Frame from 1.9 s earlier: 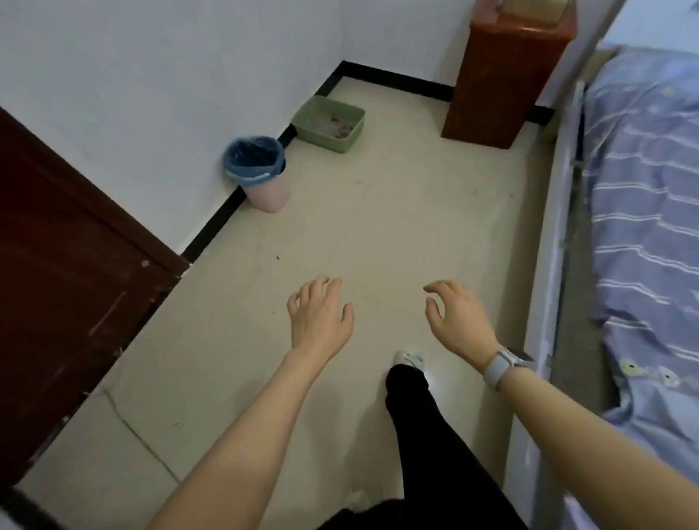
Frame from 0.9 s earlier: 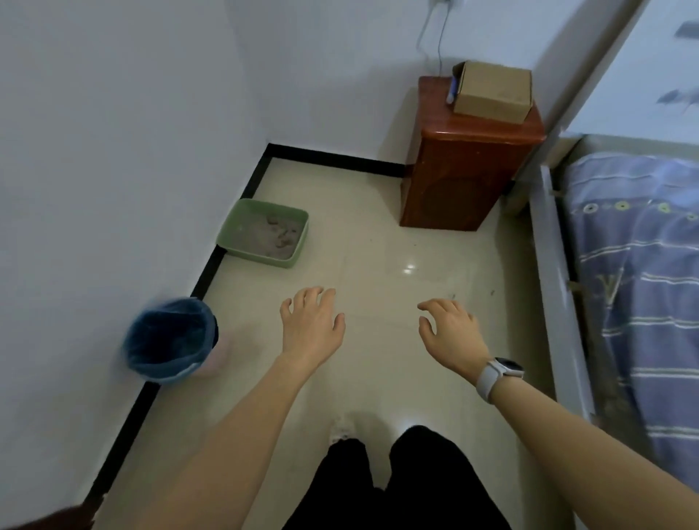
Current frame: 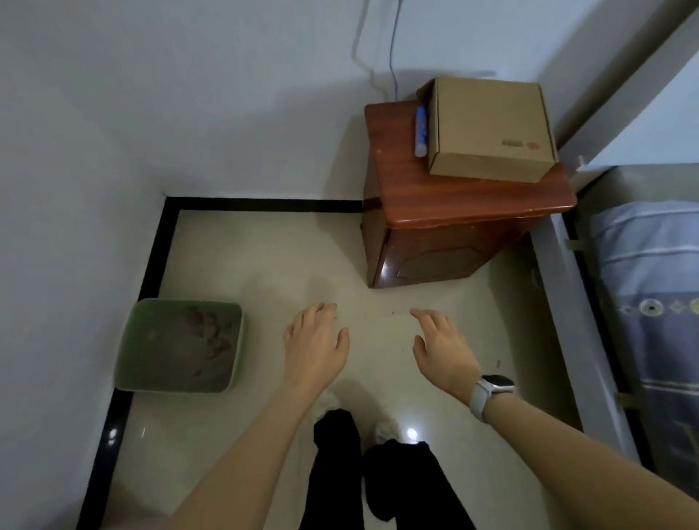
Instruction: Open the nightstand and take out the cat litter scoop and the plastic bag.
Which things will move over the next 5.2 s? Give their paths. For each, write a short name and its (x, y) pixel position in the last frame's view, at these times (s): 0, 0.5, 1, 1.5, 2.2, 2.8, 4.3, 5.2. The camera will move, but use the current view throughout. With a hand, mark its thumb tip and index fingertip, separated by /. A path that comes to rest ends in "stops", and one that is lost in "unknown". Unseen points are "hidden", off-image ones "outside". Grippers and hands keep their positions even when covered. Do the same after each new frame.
red-brown wooden nightstand door: (439, 262) (439, 262) (439, 262) (444, 257) (448, 279) (453, 296) (517, 314) (485, 283)
left hand: (342, 326)/(330, 303) (378, 273)/(373, 254) (396, 264)/(381, 245) (395, 266)/(386, 247) (410, 303)/(401, 299) (424, 326)/(431, 297) (516, 329)/(539, 315) (379, 299)/(387, 285)
right hand: (418, 334)/(412, 305) (403, 282)/(398, 262) (407, 272)/(402, 252) (415, 272)/(410, 253) (420, 293)/(422, 283) (424, 323)/(437, 304) (518, 355)/(539, 338) (395, 260)/(416, 250)

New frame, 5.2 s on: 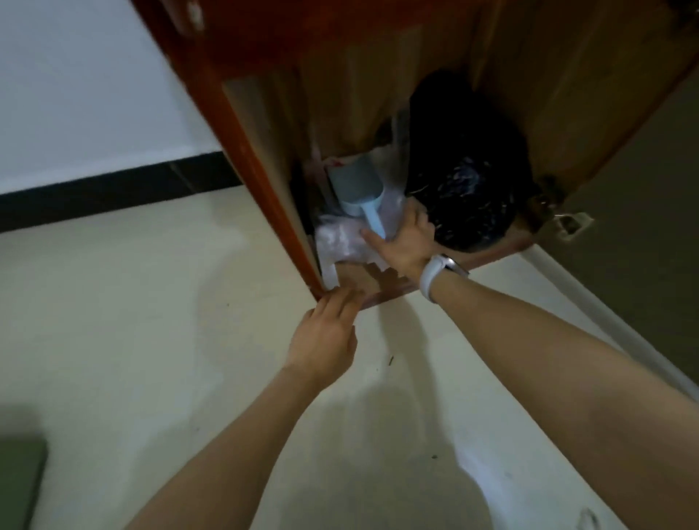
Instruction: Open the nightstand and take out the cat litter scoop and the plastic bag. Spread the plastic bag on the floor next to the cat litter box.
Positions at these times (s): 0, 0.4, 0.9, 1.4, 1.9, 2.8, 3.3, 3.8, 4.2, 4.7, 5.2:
red-brown wooden nightstand door: (639, 219) (639, 219) (639, 219) (639, 219) outside (605, 283) (512, 215) (503, 185) (493, 165) (380, 279) (380, 279)
light blue litter scoop: (360, 195) (393, 205) (420, 315) (635, 425) outside (474, 307) (228, 340) outside (82, 301) (27, 428) (165, 426)
clear plastic bag with red print: (352, 235) (376, 244) (450, 320) (569, 298) (594, 297) (421, 354) (233, 373) (53, 350) (95, 322) (1, 428) outside
left hand: (343, 337)/(357, 298) (387, 310)/(365, 285) (392, 310)/(380, 302) (525, 311)/(512, 328) (553, 283)/(532, 305) (404, 212)/(362, 259) (196, 246)/(148, 303) outside (17, 280)/(29, 333) outside/(9, 437) outside
right hand: (363, 231)/(410, 199) (409, 257)/(423, 242) (457, 386)/(462, 376) outside unknown

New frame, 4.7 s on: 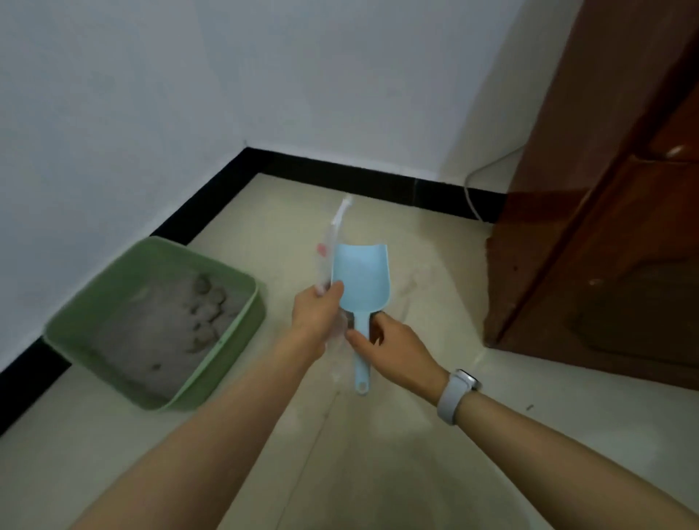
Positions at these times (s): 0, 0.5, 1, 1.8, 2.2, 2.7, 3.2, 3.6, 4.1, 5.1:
light blue litter scoop: (362, 290) (359, 342) (316, 348) stops
clear plastic bag with red print: (331, 284) (275, 358) (213, 368) (138, 389) (115, 400) (119, 413) (121, 421) (110, 425) (109, 429) (81, 527)
left hand: (340, 286)/(347, 290) (245, 355)/(247, 367) (211, 351)/(219, 359) (118, 375)/(126, 376) (94, 373)/(24, 372) (91, 394)/(99, 400) (99, 421)/(96, 451) (89, 455)/(89, 445) (51, 458)/(63, 462) outside
right hand: (347, 327)/(357, 331) (361, 365)/(378, 367) (323, 322)/(337, 293) (152, 339)/(152, 302) (166, 348)/(169, 350) (152, 387)/(155, 363) (190, 351)/(179, 360) (172, 344)/(178, 333) (202, 346)/(196, 347) (141, 465)/(140, 440)

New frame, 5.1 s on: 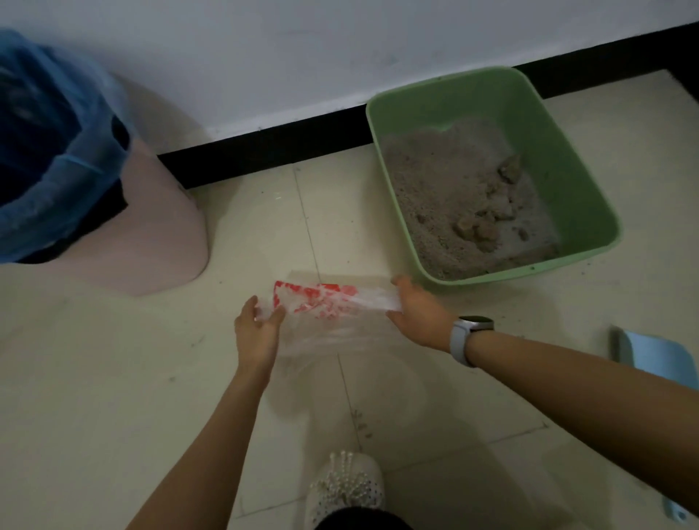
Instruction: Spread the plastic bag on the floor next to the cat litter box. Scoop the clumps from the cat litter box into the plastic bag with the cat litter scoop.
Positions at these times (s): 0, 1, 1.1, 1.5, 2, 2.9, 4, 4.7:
light blue litter scoop: (661, 366) (661, 366) (661, 366) (661, 366) (661, 366) (661, 366) outside (570, 188)
clear plastic bag with red print: (331, 317) (340, 307) (337, 306) (327, 288) (319, 281) (359, 238) stops
left hand: (281, 305)/(261, 294) (334, 338)/(324, 288) (328, 329)/(322, 290) (311, 331)/(312, 274) (318, 313)/(309, 248) (456, 279)/(464, 256) (480, 165)/(482, 135) (426, 193)/(393, 161)
right hand: (387, 309)/(391, 283) (380, 337)/(351, 299) (368, 317)/(352, 300) (378, 307)/(356, 271) (364, 316)/(345, 268) (509, 334)/(491, 316) outside (620, 221)/(610, 201)

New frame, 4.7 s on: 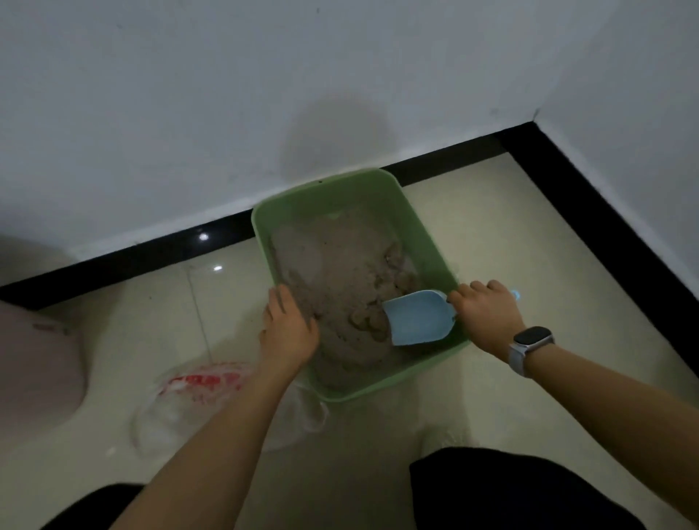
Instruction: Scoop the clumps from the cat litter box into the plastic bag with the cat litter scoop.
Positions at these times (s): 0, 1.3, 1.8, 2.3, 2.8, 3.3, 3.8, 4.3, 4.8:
light blue litter scoop: (424, 317) (351, 297) (332, 309) (330, 316) (343, 323) (345, 314) (335, 279) (252, 365) (218, 364)
clear plastic bag with red print: (208, 407) (208, 407) (208, 407) (208, 407) (208, 407) (208, 407) (208, 407) (208, 407) (186, 410)
large gray-brown litter clump: (368, 320) (335, 306) (321, 321) (315, 329) (322, 332) (319, 322) (313, 285) (258, 364) (200, 377)
left hand: (311, 313)/(277, 281) (300, 325)/(278, 304) (295, 328)/(275, 312) (294, 327)/(276, 311) (296, 328)/(277, 311) (290, 327)/(275, 311) (237, 324)/(229, 312) (158, 414)/(105, 411) (141, 419)/(154, 421)
right hand: (471, 326)/(462, 310) (386, 293)/(385, 285) (357, 286)/(352, 285) (378, 300)/(373, 302) (381, 316)/(373, 308) (385, 314)/(379, 299) (376, 291)/(373, 274) (287, 348)/(277, 336) (260, 349)/(252, 342)

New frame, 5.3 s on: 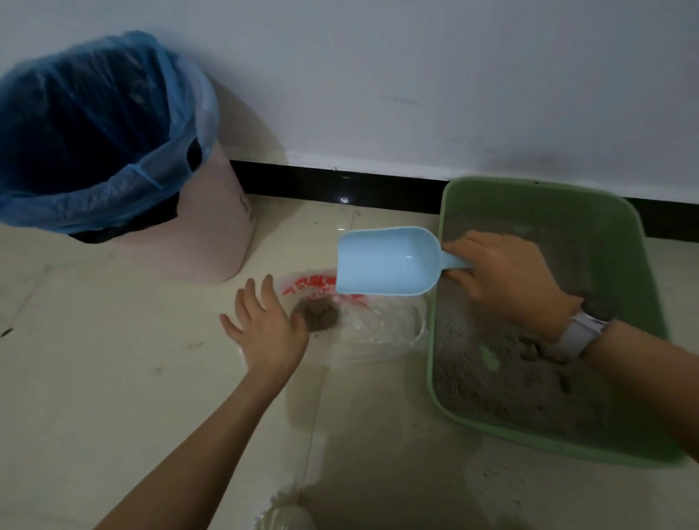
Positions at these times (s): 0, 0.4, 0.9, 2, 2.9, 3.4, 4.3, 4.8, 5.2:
light blue litter scoop: (393, 261) (601, 287) (665, 357) (558, 350) (498, 320) (521, 318) (511, 350) (491, 353) (494, 341)
small gray-brown litter clump: hidden (553, 343) (553, 343) (508, 339) (443, 319) (457, 316) (455, 348) (442, 351) (444, 339)
left hand: (293, 312)/(265, 279) (456, 309)/(433, 265) (465, 302)/(443, 258) (467, 301)/(442, 267) (434, 295)/(427, 266) (447, 316)/(425, 282) (446, 317)/(425, 280) (439, 313)/(425, 279) (436, 307)/(426, 278)
right hand: (446, 273)/(446, 258) (644, 315)/(662, 316) outside (611, 370)/(612, 360) (548, 348)/(553, 328) (581, 334)/(575, 322) (575, 363)/(568, 349) (549, 364)/(540, 353) (548, 350)/(542, 340)

